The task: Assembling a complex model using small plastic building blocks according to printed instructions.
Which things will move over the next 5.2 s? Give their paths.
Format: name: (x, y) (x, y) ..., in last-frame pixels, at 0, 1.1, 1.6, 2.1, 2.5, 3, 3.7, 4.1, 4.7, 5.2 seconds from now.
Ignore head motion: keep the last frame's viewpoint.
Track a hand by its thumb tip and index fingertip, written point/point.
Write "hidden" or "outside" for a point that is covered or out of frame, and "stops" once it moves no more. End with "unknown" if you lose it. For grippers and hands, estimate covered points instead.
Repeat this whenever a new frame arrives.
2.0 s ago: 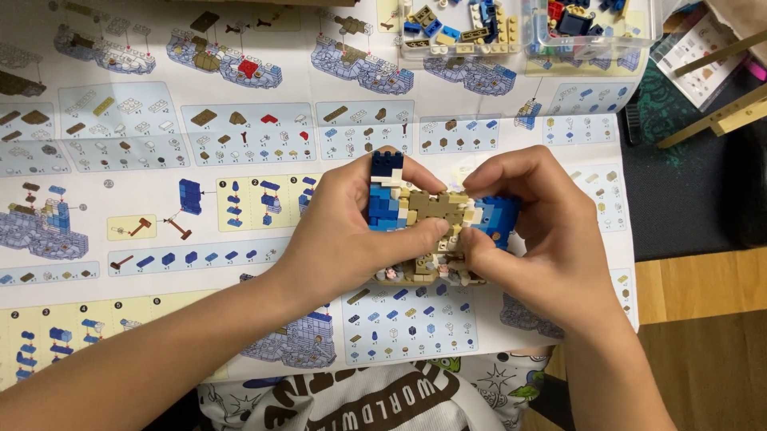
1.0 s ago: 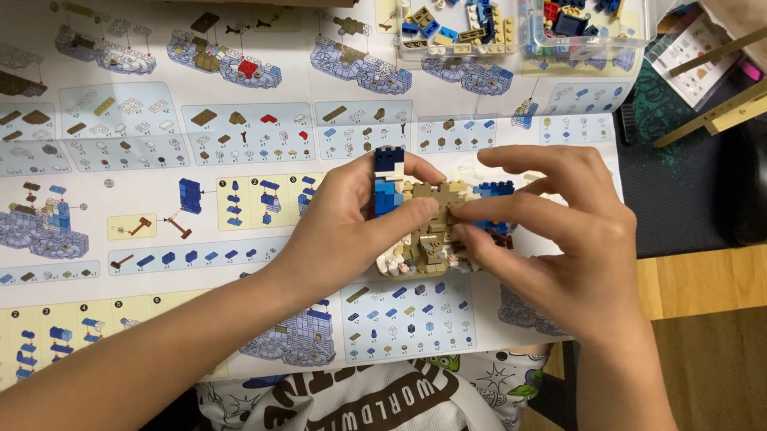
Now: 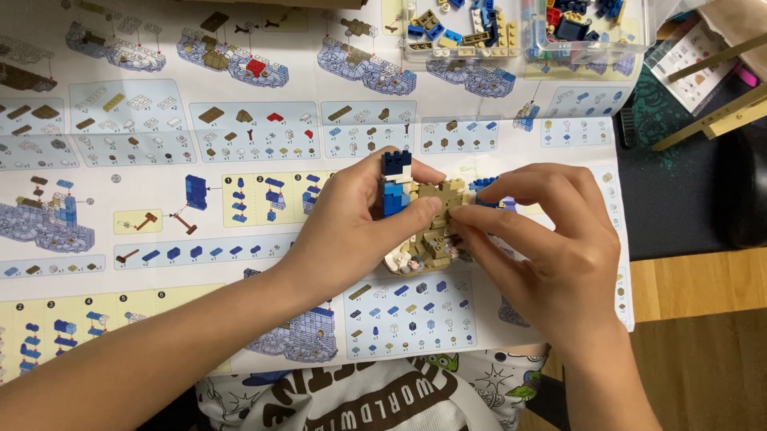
left hand: (436, 202)/(439, 185) (431, 196)/(437, 178) (440, 205)/(431, 176) (444, 204)/(431, 177) (451, 218)/(441, 189) (448, 217)/(440, 188) (445, 207)/(440, 177) stops
right hand: (459, 211)/(460, 208) (517, 233)/(499, 217) (494, 248)/(468, 215) (466, 231)/(471, 214) (469, 205)/(479, 209) (468, 204)/(474, 202) (502, 210)/(495, 200) (473, 226)/(476, 216) (463, 213)/(469, 208) (465, 211)/(465, 208)

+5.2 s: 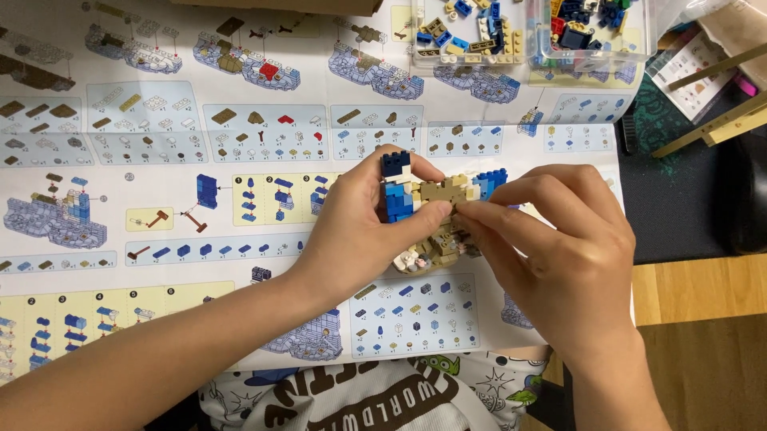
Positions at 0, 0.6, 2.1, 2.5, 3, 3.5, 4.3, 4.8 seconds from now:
blue, tan and white building block model: (442, 214) (440, 212) (425, 193) (422, 190) (426, 192) (427, 189) (402, 158) (416, 171)
left hand: (445, 206)/(434, 185) (444, 204)/(431, 182) (444, 193)/(418, 148) (441, 191)/(415, 146) (441, 191)/(417, 149) (444, 188)/(418, 149) (418, 157)/(393, 115) (424, 171)/(402, 129)
right hand: (466, 206)/(467, 202) (463, 205)/(463, 199) (613, 246)/(604, 229) (598, 245)/(591, 232) (597, 244)/(587, 232) (568, 244)/(555, 229) (555, 231)/(555, 209) (535, 204)/(536, 194)

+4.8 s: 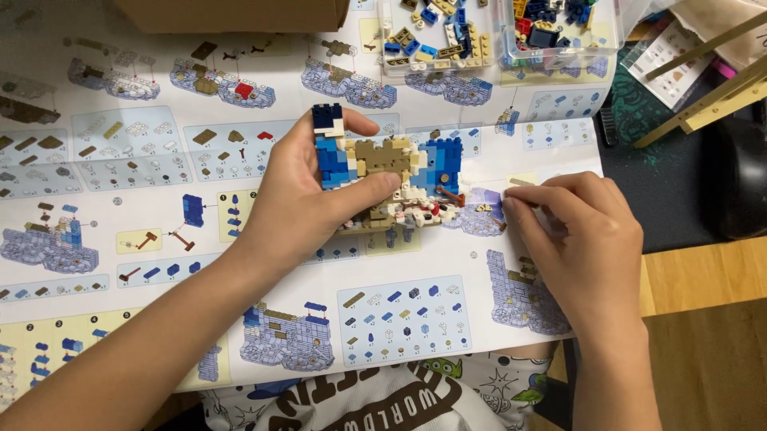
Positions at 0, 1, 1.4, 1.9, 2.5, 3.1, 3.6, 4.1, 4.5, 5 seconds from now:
blue, tan and white building block model: (385, 176) (403, 196) (408, 203) (407, 201) (411, 203) (408, 202) (415, 206) (410, 199) (401, 184) (398, 179)
tiny cream block piece: (505, 195) (507, 209) (438, 218) (427, 210) hidden hidden hidden hidden hidden hidden
left hand: (392, 176)/(369, 136) (412, 200)/(393, 152) (419, 203)/(400, 161) (413, 204)/(399, 166) (416, 205)/(398, 168) (411, 207)/(397, 169) (419, 212)/(405, 167) (413, 206)/(399, 157) (402, 185)/(387, 142) (400, 182)/(382, 140)
right hand: (512, 201)/(512, 191) (514, 212)/(515, 205) (444, 221)/(449, 210) (433, 213)/(437, 195) (427, 211)/(465, 149) (422, 211)/(456, 175) (473, 189)/(473, 152) (541, 204)/(536, 189) (560, 201)/(559, 193) (537, 216)/(535, 206)

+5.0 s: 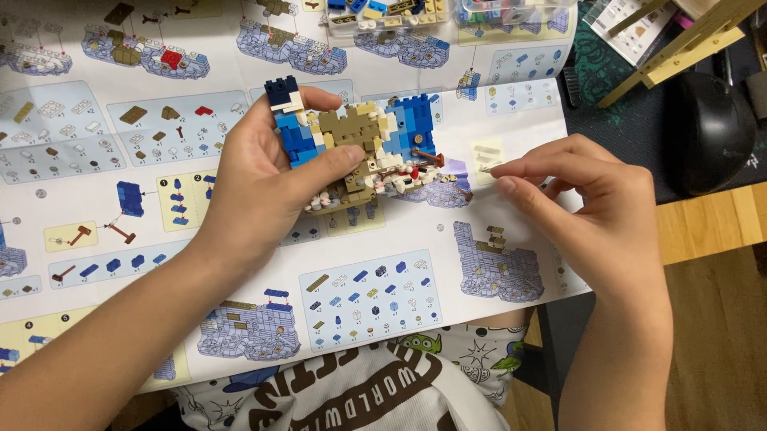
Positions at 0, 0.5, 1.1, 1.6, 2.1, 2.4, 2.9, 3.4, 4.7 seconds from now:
left hand: (354, 152)/(332, 107) (354, 151)/(333, 107) (353, 151)/(332, 107) (349, 146)/(328, 103) (348, 147)/(328, 103) (347, 144)/(323, 100) (344, 142)/(320, 97) (350, 149)/(329, 104) (344, 154)/(324, 103)
right hand: (502, 181)/(500, 171) (489, 190)/(485, 176) (480, 191)/(475, 177) (476, 195)/(471, 180) (476, 199)/(471, 185) (476, 200)/(470, 184) (474, 200)/(466, 187) (466, 202)/(460, 189) (444, 179)/(441, 167)

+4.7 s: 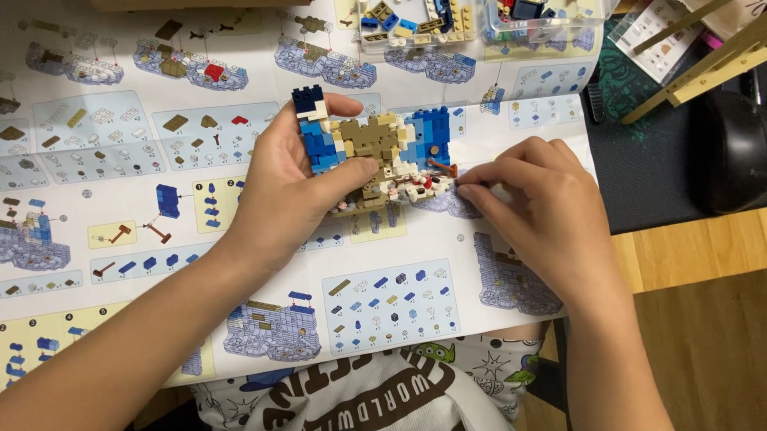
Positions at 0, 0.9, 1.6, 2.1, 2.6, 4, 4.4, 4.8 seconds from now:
blue, tan and white building block model: (373, 158) (387, 170) (403, 183) (406, 185) stops
tiny tan block piece: (457, 183) (506, 173) (503, 169) (507, 178) (505, 179) (504, 186) (482, 216) (455, 212)
left hand: (371, 165)/(355, 115) (387, 178)/(372, 128) (400, 195)/(390, 140) (402, 195)/(395, 142) stops
right hand: (467, 190)/(464, 179) (516, 182)/(517, 166) (509, 185)/(512, 165) (516, 185)/(519, 173) (517, 180)/(522, 169) (513, 187)/(522, 175) (483, 217)/(492, 199) (451, 217)/(465, 197)

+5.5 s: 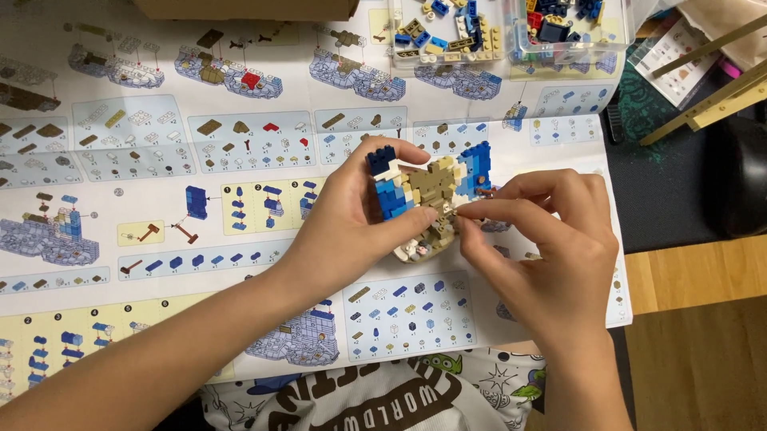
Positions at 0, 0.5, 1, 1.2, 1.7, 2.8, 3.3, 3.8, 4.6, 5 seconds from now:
blue, tan and white building block model: (434, 200) (433, 208) (433, 207) (435, 211) (447, 236) (445, 244) (438, 192) (414, 132) (429, 151) (426, 151)
left hand: (436, 211)/(425, 165) (432, 218)/(433, 175) (431, 215)/(428, 171) (435, 224)/(429, 170) (434, 245)/(448, 186) (434, 249)/(439, 186) (404, 167)/(430, 156) (391, 137)/(414, 110) (404, 152)/(425, 133) (403, 149)/(424, 134)
right hand: (465, 208)/(465, 203) (452, 223)/(454, 206) (477, 213)/(476, 199) (475, 225)/(478, 207) (456, 271)/(470, 175) (458, 271)/(456, 182) (458, 207)/(472, 132) (431, 143)/(427, 130) (416, 166)/(423, 156) (424, 161)/(415, 154)

